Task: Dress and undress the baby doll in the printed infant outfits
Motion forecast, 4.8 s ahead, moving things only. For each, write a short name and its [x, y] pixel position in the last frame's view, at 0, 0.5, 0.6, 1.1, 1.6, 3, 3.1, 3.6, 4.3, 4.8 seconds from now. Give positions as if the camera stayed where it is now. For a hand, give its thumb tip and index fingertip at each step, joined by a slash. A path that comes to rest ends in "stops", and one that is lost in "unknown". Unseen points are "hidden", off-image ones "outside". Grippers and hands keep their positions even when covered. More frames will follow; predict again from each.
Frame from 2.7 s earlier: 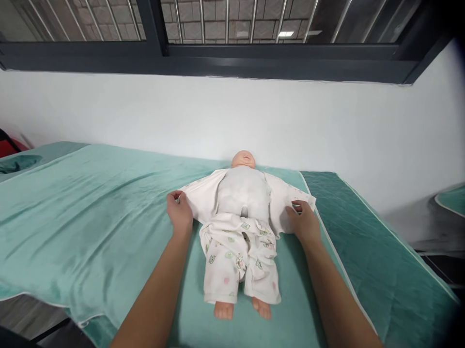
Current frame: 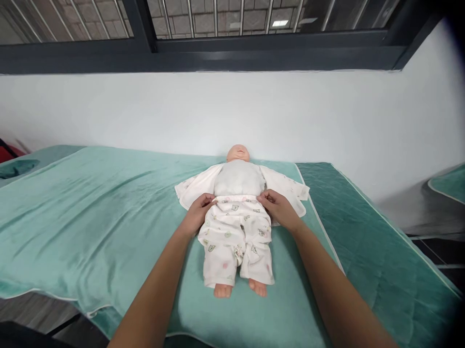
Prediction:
printed baby pants: [237, 235] [238, 238] [238, 238] [239, 239] [240, 236] [245, 239] [244, 241] [246, 246] [246, 239] [245, 235]
left hand: [217, 201]/[217, 202] [218, 203]/[219, 203] [219, 203]/[218, 203] [222, 213]/[226, 202] [225, 202]/[228, 196] [224, 200]/[223, 193] [221, 202]/[219, 193] [226, 198]/[224, 195] [225, 182]/[222, 185] [216, 174]/[214, 178]
right hand: [259, 196]/[262, 203] [263, 213]/[263, 211] [263, 211]/[266, 210] [261, 208]/[261, 204] [267, 199]/[264, 197] [263, 198]/[264, 192] [263, 199]/[265, 194] [266, 193]/[266, 194] [254, 187]/[260, 192] [258, 177]/[264, 184]

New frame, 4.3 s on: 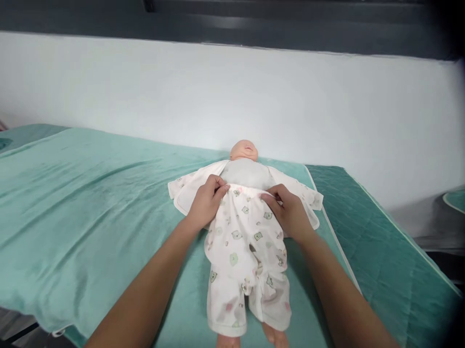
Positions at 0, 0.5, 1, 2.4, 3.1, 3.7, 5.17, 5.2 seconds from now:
printed baby pants: [246, 249] [245, 240] [245, 247] [245, 246] [244, 244] [247, 246] [244, 245] [243, 245]
left hand: [228, 185]/[224, 188] [218, 174]/[216, 178] [219, 193]/[219, 190] [221, 187]/[220, 184] [228, 188]/[229, 192] [220, 193]/[229, 185] [230, 189]/[232, 180] [230, 188]/[232, 181]
right hand: [264, 193]/[270, 200] [268, 181]/[274, 189] [273, 199]/[272, 198] [269, 202]/[267, 198] [269, 194]/[266, 191] stops

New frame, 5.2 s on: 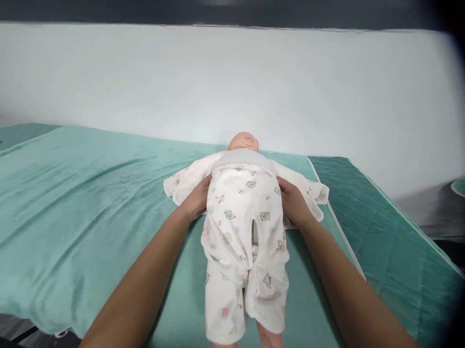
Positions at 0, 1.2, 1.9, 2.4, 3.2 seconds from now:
printed baby pants: [245, 242] [249, 246] [247, 229] stops
left hand: [229, 183]/[231, 175] [226, 176]/[230, 173] [229, 159]/[225, 164] [229, 158]/[226, 163] [221, 173]/[228, 161]
right hand: [271, 188]/[263, 184] [270, 180]/[268, 176] [261, 163]/[266, 170] [259, 162]/[261, 167] [266, 167]/[257, 161]

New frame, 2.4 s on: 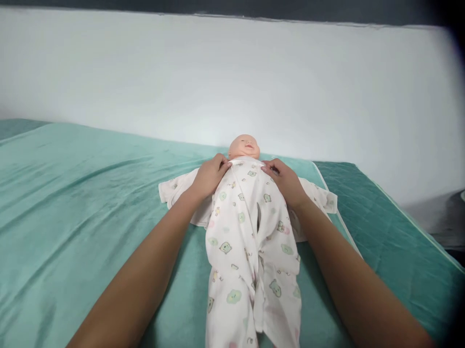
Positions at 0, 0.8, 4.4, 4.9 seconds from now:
left hand: [230, 162]/[227, 168] [222, 179]/[229, 166] unknown
right hand: [264, 168]/[266, 173] [271, 174]/[261, 166] [271, 194]/[269, 191] [285, 184]/[269, 180]

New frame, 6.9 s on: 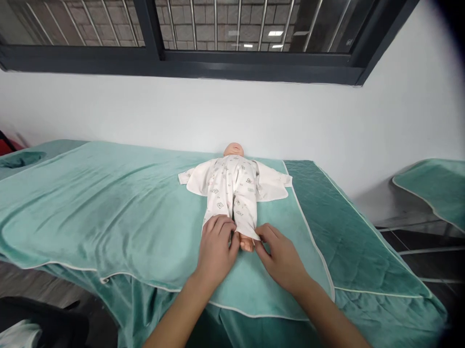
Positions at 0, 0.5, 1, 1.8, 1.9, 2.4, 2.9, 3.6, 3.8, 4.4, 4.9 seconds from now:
printed baby pants: [232, 196] [233, 205] [234, 202] [236, 202] [234, 205] [236, 236] stops
printed baby shirt: [235, 176] [235, 176] [235, 176] [235, 176] [235, 176] [235, 179] [235, 181] [233, 177] [234, 179] [237, 189] [236, 187]
left hand: [236, 234]/[239, 232] [203, 205]/[206, 195] [222, 193]/[225, 185] [220, 198]/[220, 199] [216, 203]/[216, 207] [205, 196]/[207, 198] [194, 187]/[186, 188] [230, 190]/[229, 192] [225, 179]/[227, 182] [231, 154]/[235, 155] [232, 149]/[233, 151]
right hand: [257, 241]/[255, 243] [263, 221]/[257, 218] [249, 199]/[245, 191] [248, 205]/[245, 198] [248, 206]/[246, 199] [263, 197]/[261, 202] [279, 188]/[282, 195] [243, 196]/[246, 200] [244, 168]/[246, 176] [237, 158]/[240, 160] [239, 152]/[236, 154]

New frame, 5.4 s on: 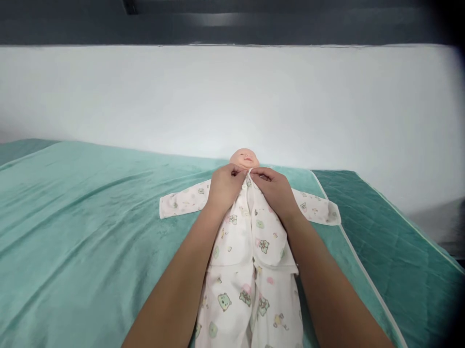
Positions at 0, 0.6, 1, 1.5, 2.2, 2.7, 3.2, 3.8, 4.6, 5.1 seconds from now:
left hand: [246, 171]/[247, 176] [246, 174]/[246, 172] [240, 179]/[244, 174] [244, 180]/[248, 179] [244, 180]/[247, 177] [245, 177]/[249, 177] [238, 185]/[244, 185] [242, 193]/[244, 195] [248, 194]/[250, 200] [254, 194]/[252, 204]
right hand: [253, 175]/[249, 173] [249, 180]/[247, 176] [252, 181]/[249, 181] [253, 183]/[249, 187] [255, 180]/[249, 180] [254, 179]/[249, 186] [258, 196]/[253, 184] [253, 198]/[255, 198] [255, 200]/[254, 193] [250, 207]/[252, 195]

